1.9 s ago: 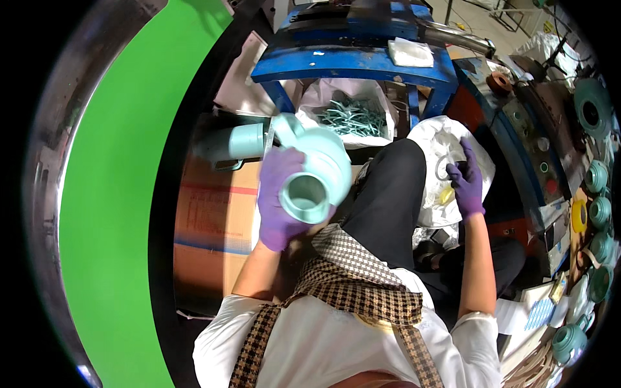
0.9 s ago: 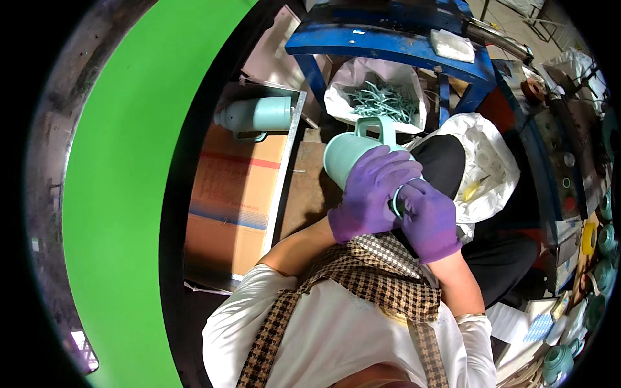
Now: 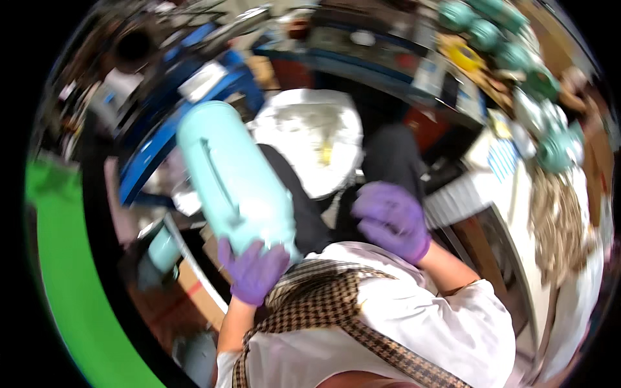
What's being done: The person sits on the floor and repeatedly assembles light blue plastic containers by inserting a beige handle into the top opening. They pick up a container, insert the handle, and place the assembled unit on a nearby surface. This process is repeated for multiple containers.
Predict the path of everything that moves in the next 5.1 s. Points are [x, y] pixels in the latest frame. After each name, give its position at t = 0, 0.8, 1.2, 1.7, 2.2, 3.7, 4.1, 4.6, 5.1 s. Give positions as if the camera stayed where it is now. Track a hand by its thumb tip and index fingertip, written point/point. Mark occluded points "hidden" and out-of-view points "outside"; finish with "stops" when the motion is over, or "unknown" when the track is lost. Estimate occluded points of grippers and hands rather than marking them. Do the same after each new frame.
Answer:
light blue plastic thermos shell: [236, 181] [271, 181] [289, 179] [244, 200] [118, 167] [97, 75] stops
light blue plastic thermos shell: outside outside outside outside outside [344, 115] [285, 185] [321, 192] [346, 195]
blue and white barcode sticker: hidden hidden [295, 128] [274, 129] hidden hidden hidden hidden hidden
left hand: [283, 256]/[282, 246] [291, 268]/[310, 261] [294, 254]/[327, 259] [281, 290]/[271, 270] [144, 234]/[124, 224] [308, 237]/[268, 173] [202, 103]/[225, 85] [281, 95]/[300, 95] [303, 96]/[316, 93]
right hand: [364, 224]/[358, 210] [493, 160]/[496, 157] [305, 119]/[301, 118] [275, 127]/[279, 96] [293, 125]/[290, 114] [349, 195]/[347, 180] [485, 183]/[498, 162] [547, 273]/[553, 272] [581, 296]/[585, 301]

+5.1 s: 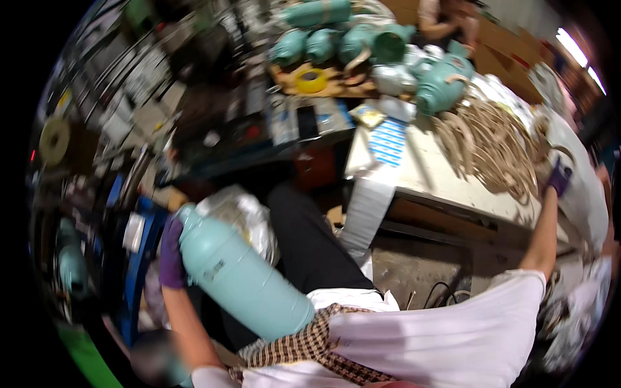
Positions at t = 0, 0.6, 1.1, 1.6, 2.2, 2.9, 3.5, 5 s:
light blue plastic thermos shell: [71, 262] [71, 262] [71, 262] [71, 262] [71, 262] [51, 236] [102, 185] hidden
light blue plastic thermos shell: [244, 275] [213, 291] [172, 331] [179, 332] [141, 371] [477, 83] [502, 93] hidden
beige plastic handle: [560, 155] [176, 153] [108, 265] [137, 195] [235, 267] hidden hidden hidden
left hand: [177, 221]/[188, 211] [167, 228]/[174, 216] [147, 268]/[152, 250] [139, 270]/[148, 239] [223, 326]/[213, 291] [70, 233]/[57, 215] [112, 258]/[110, 237] [192, 371]/[182, 364]
right hand: [556, 166]/[563, 165] [236, 183]/[237, 140] [181, 269]/[147, 254] [201, 216]/[175, 181] [185, 218]/[171, 217] [466, 99]/[473, 96] [400, 158]/[397, 142] [307, 160]/[300, 152]

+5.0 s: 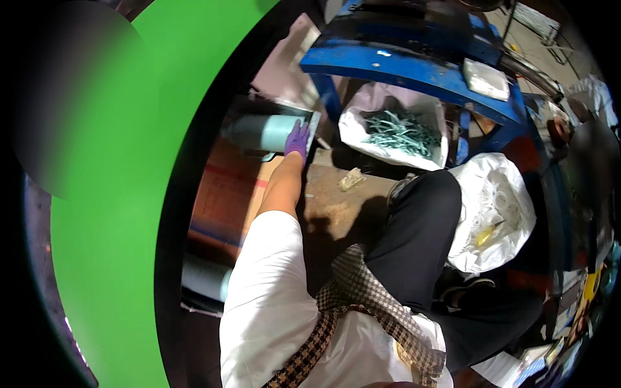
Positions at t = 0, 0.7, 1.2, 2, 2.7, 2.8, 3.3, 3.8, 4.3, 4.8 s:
light blue plastic thermos shell: [264, 133] [261, 146] [261, 146] [261, 146] [263, 145] [261, 145] [274, 167] [429, 225] [420, 258] [434, 245]
white sack of teal plastic scraps: [396, 128] [396, 128] [398, 139] [408, 132] [404, 128] stops
teal plastic sprue: hidden hidden hidden hidden hidden hidden hidden [497, 240] [420, 262] [412, 247]
left hand: [302, 147]/[307, 133] [333, 164]/[327, 162] [384, 130]/[384, 143] [371, 150]/[368, 160] [269, 165]/[273, 166] [258, 163]/[261, 160] [243, 198]/[244, 190] [335, 183]/[343, 176] [425, 277]/[440, 238] [434, 290]/[449, 273]
right hand: [554, 356]/[561, 352] [470, 190]/[471, 173] [445, 96]/[453, 88] [451, 106]/[457, 98] [479, 184]/[464, 163] [505, 224]/[495, 214] unknown

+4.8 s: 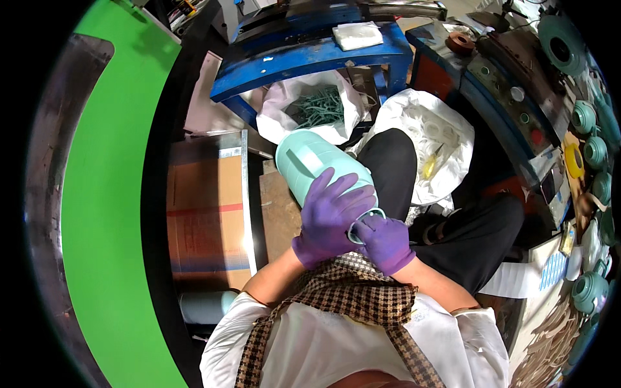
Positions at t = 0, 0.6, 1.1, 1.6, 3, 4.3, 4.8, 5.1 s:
light blue plastic thermos shell: [325, 177] [319, 168] [285, 177] [290, 175] [286, 197] [319, 182] [392, 173] [403, 166]
yellow-handled trimming knife: [429, 166] hidden hidden [378, 216] [437, 152] stops
teal plastic sprue: [326, 192] [316, 184] [324, 198] [348, 213] hidden hidden hidden hidden
left hand: [371, 222]/[371, 200] [336, 189]/[314, 161] [341, 201]/[321, 171] [363, 212]/[348, 186] [311, 217]/[285, 188] [355, 209]/[355, 186] [357, 262]/[371, 259] [360, 238]/[388, 250]
right hand: [356, 241]/[352, 225] [425, 153]/[420, 142] [431, 144]/[441, 125] [389, 223]/[385, 215] [441, 129]/[442, 127] [351, 238]/[344, 230] [540, 280]/[546, 279] [539, 280]/[541, 280]

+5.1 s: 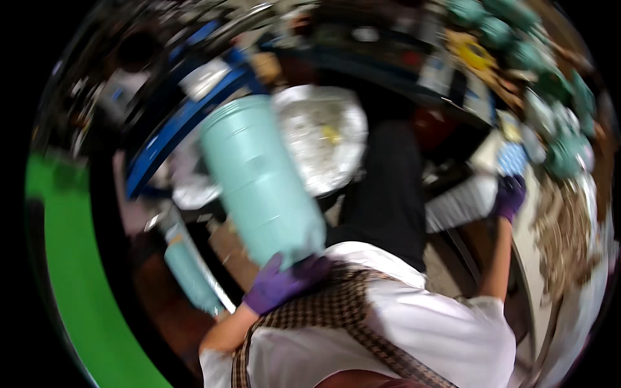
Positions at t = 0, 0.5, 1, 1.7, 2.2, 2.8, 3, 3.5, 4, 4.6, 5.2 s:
light blue plastic thermos shell: outside outside outside outside outside outside [281, 194] [269, 199] [296, 194] [309, 196] [270, 218]
light blue plastic thermos shell: [262, 184] [261, 192] [205, 241] [107, 99] [126, 38] [96, 85] stops
beige plastic handle: hidden hidden hidden hidden hidden hidden hidden hidden [584, 230] [582, 91] [231, 119]
blue and white barcode sticker: hidden [263, 144] [271, 123] hidden hidden hidden hidden hidden hidden hidden hidden
left hand: [288, 255]/[317, 252] [300, 259]/[327, 258] [290, 284]/[288, 275] [142, 144]/[107, 124] [133, 79]/[156, 48] [277, 187]/[234, 159] [299, 272]/[239, 206] [200, 123]/[214, 112] [244, 107]/[255, 110] [272, 102]/[285, 97] [225, 155]/[235, 122]
right hand: [503, 179]/[505, 177] [260, 131]/[271, 129] [269, 121]/[265, 97] [291, 141]/[286, 128] [300, 99]/[299, 74] [333, 52]/[335, 52] [302, 260]/[277, 233] [556, 208]/[563, 201] [585, 236]/[586, 235] [564, 180]/[564, 174] [295, 159]/[287, 97]

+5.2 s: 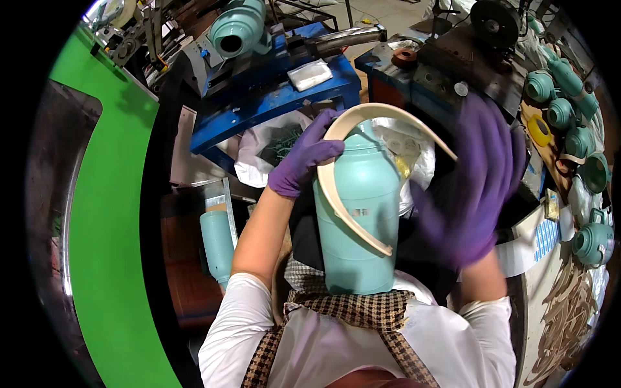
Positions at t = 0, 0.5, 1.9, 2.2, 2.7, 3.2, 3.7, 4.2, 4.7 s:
light blue plastic thermos shell: [357, 211] [363, 209] [371, 231] [458, 210] hidden hidden hidden hidden hidden
light blue plastic thermos shell: [239, 29] [239, 29] [239, 29] [239, 29] [254, 10] [469, 48] [507, 21] hidden hidden
beige plastic handle: [354, 116] [372, 61] [451, 179] [430, 224] hidden hidden hidden hidden hidden
left hand: [342, 143]/[352, 121] [291, 106]/[357, 115] [394, 219]/[411, 173] [377, 202]/[401, 184] [258, 54]/[257, 20] [365, 59]/[378, 55] [495, 17]/[477, 8] [232, 260]/[233, 255] [261, 340]/[259, 330]
right hand: [420, 167]/[443, 123] [421, 128]/[403, 124] [443, 125]/[401, 116] [538, 196]/[523, 174] [590, 289]/[595, 288] [558, 249]/[566, 254] [552, 240]/[560, 237] [549, 209]/[556, 201] [555, 179]/[556, 167]

